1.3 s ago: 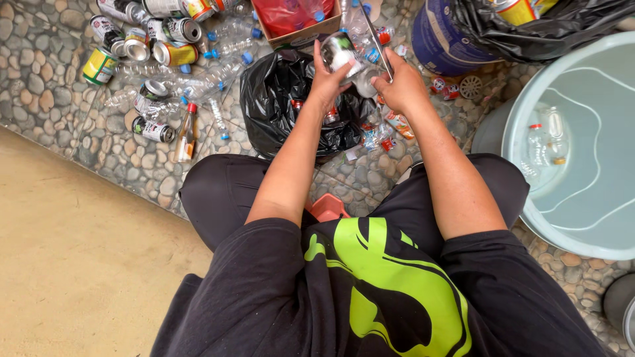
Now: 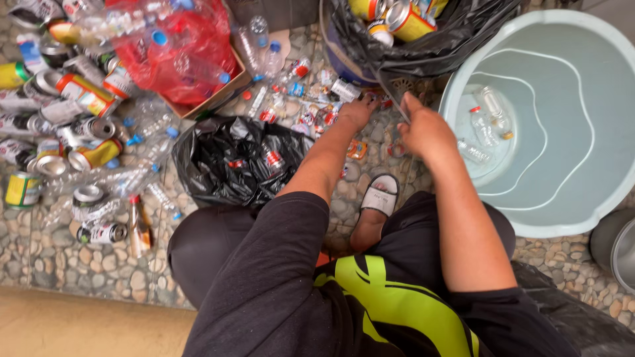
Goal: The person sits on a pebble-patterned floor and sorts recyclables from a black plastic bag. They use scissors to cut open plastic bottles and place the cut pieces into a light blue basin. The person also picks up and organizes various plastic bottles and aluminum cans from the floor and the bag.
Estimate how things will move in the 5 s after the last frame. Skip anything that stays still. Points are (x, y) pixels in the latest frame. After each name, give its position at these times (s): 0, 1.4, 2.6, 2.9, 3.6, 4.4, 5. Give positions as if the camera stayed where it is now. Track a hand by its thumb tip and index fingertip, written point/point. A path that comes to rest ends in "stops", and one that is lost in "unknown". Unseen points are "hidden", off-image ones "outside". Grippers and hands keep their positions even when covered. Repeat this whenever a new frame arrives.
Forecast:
knife with white and yellow handle: (394, 97) (386, 87) (313, 116) (294, 115) (291, 158) (341, 93) (374, 71)
small clear bottle with red cap: (272, 158) (272, 158) (276, 161) (277, 144) (213, 95) (321, 121) (310, 132)
right hand: (400, 127)/(407, 96) (380, 112)/(390, 77) (326, 141)/(325, 114) (309, 133)/(312, 111) (313, 181)/(307, 151) (343, 119)/(350, 94) (365, 108)/(383, 68)

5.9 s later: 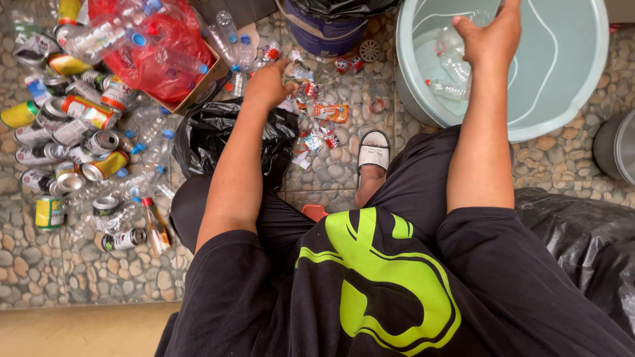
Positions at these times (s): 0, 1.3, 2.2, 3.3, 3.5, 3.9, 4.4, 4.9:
knife with white and yellow handle: (499, 12) (202, 104) (224, 84) (261, 65) (266, 70) (267, 62) (302, 105) (292, 135)
small clear bottle with red cap: hidden hidden (199, 61) (235, 52) (248, 60) (256, 66) (239, 90) (248, 89)
left hand: (297, 89)/(287, 61) (254, 166)/(246, 150) (166, 46)/(197, 44) (240, 42)/(241, 47) (252, 47)/(248, 51) (262, 54)/(261, 53) (252, 93)/(229, 84) (255, 99)/(236, 90)
right hand: (461, 19)/outside (238, 127)/(220, 98) (261, 102)/(245, 71) (280, 78)/(273, 55) (280, 77)/(276, 54) (283, 77)/(285, 37) (305, 119)/(310, 113) (284, 114)/(290, 96)

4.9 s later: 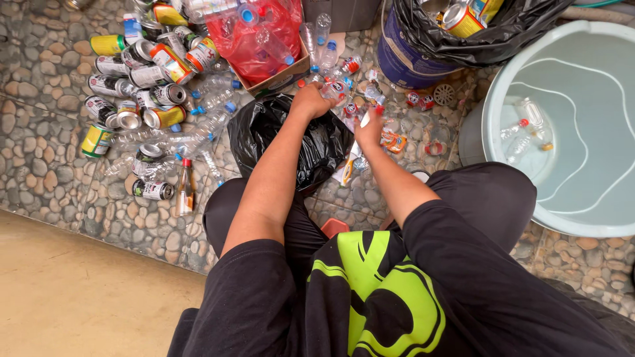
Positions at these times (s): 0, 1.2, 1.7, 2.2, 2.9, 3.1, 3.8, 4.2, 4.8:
knife with white and yellow handle: (357, 147) (364, 147) (364, 147) (347, 142) (346, 149) (350, 141) (367, 87) (354, 108) (357, 141)
small clear bottle with red cap: (332, 90) (457, 74) hidden hidden hidden hidden hidden hidden hidden
small clear bottle with red cap: hidden hidden hidden hidden hidden (278, 134) (312, 95) (288, 44) (289, 36)
left hand: (336, 102)/(320, 87) (422, 105)/(434, 53) (318, 105)/(314, 99) (274, 151)/(282, 134) (292, 150)/(287, 139) (294, 145)/(283, 135) (313, 98)/(298, 95) (287, 60)/(298, 60) (280, 52)/(298, 49)
right hand: (353, 123)/(365, 108) (477, 76)/(483, 61) (484, 75)/(497, 72) (336, 160)/(340, 164) (338, 156)/(357, 150) (342, 150)/(361, 147) (361, 103)/(366, 91) (369, 133)/(360, 106) (374, 164)/(362, 139)

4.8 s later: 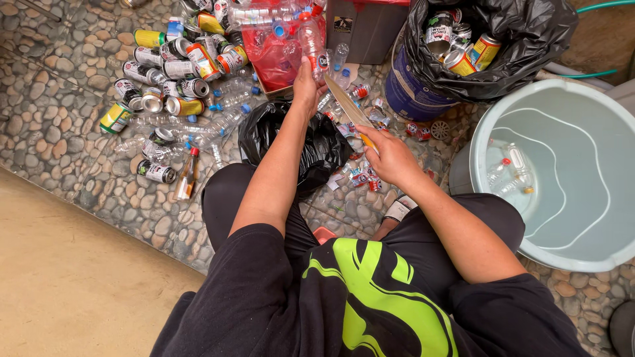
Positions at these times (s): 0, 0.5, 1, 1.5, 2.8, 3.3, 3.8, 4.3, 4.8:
knife with white and yellow handle: (352, 112) (364, 107) (366, 97) (397, 106) hidden (502, 153) (374, 135) (326, 148) (312, 119)
small clear bottle with red cap: (314, 48) (344, 70) (350, 84) (362, 82) (400, 120) (531, 145) (516, 185) stops
left hand: (304, 58)/(319, 60) (340, 74)/(352, 81) (349, 85)/(353, 96) (365, 96)/(363, 92) (406, 128)/(397, 115) (433, 105)/(429, 97) (306, 135)/(304, 135) (296, 174)/(297, 166) (268, 140)/(265, 136)
right hand: (366, 150)/(359, 126) (367, 141)/(366, 117) (374, 136)/(370, 113) (382, 126)/(407, 93) (390, 148)/(394, 136) (522, 135)/(491, 142) (370, 162)/(368, 147) (329, 165)/(320, 158) (320, 146)/(313, 135)

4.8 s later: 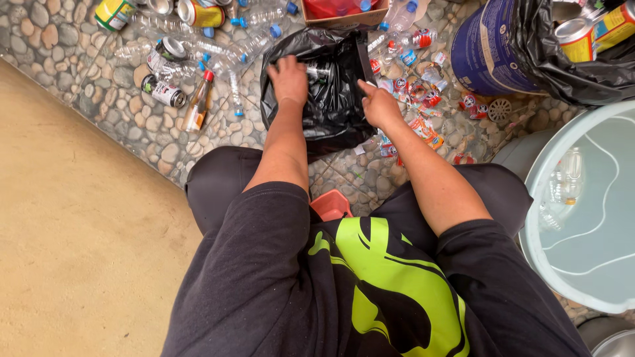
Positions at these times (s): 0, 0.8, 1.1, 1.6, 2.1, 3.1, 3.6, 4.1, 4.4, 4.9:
knife with white and yellow handle: (366, 69) (422, 69) (547, 59) outside (513, 69) (494, 72) (475, 132) (439, 133) (444, 120) (417, 107)
black and white drink can: (317, 73) (330, 79) (438, 45) outside outside stops
small clear bottle with red label: hidden hidden hidden hidden (400, 53) (447, 69) (473, 78) (434, 110) (447, 89) (431, 81)
small black plastic bag: (319, 89) (337, 87) stops
left hand: (300, 74)/(297, 67) (355, 86)/(350, 69) (442, 42)/(443, 18) outside (405, 40)/(406, 35) (434, 78)/(446, 52) (475, 81)/(464, 63) (438, 88)/(436, 112) (380, 52)/(378, 55) (369, 30)/(365, 33)
right hand: (365, 101)/(359, 83) (421, 104)/(413, 85) (544, 102)/(549, 68) outside (503, 113)/(502, 83) (462, 101)/(484, 70) (468, 94)/(458, 96) (448, 104)/(427, 128) (442, 96)/(433, 109) (444, 75)/(414, 99)

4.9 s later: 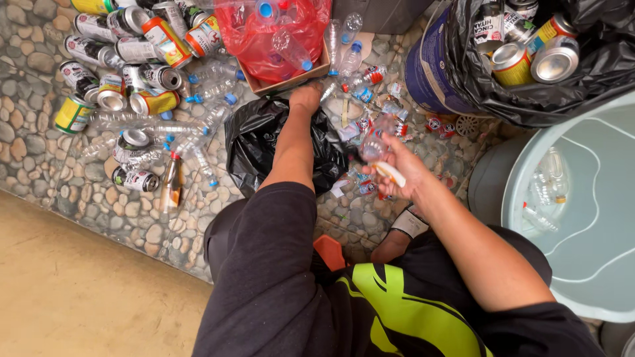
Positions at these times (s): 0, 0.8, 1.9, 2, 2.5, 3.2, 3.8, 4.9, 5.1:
knife with white and yellow handle: (372, 165) (384, 148) (404, 192) (404, 189) (426, 141) (403, 145) (392, 145) (446, 137) (452, 127)
small clear bottle with red label: (378, 139) (398, 125) (380, 182) (381, 181) (396, 140) (346, 77) (350, 58) (374, 108) (385, 110)
red bottle cap: hidden hidden (363, 144) (370, 142) (400, 113) (344, 112) hidden (387, 90) (393, 93)
left hand: (317, 86)/(314, 89) (324, 93)/(323, 89) (369, 151)/(378, 138) (377, 152)/(382, 134) (375, 120)/(384, 131) (350, 86)/(344, 64) (352, 81)/(332, 52) (375, 117)/(374, 91) (378, 115)/(375, 93)
right hand: (388, 132)/(368, 157) (411, 119)/(385, 140) (389, 207)/(392, 195) (390, 205)/(390, 192) (400, 161)/(411, 132) (409, 185)/(413, 153) (401, 193)/(401, 162) (448, 164)/(454, 137) (443, 162)/(473, 126)

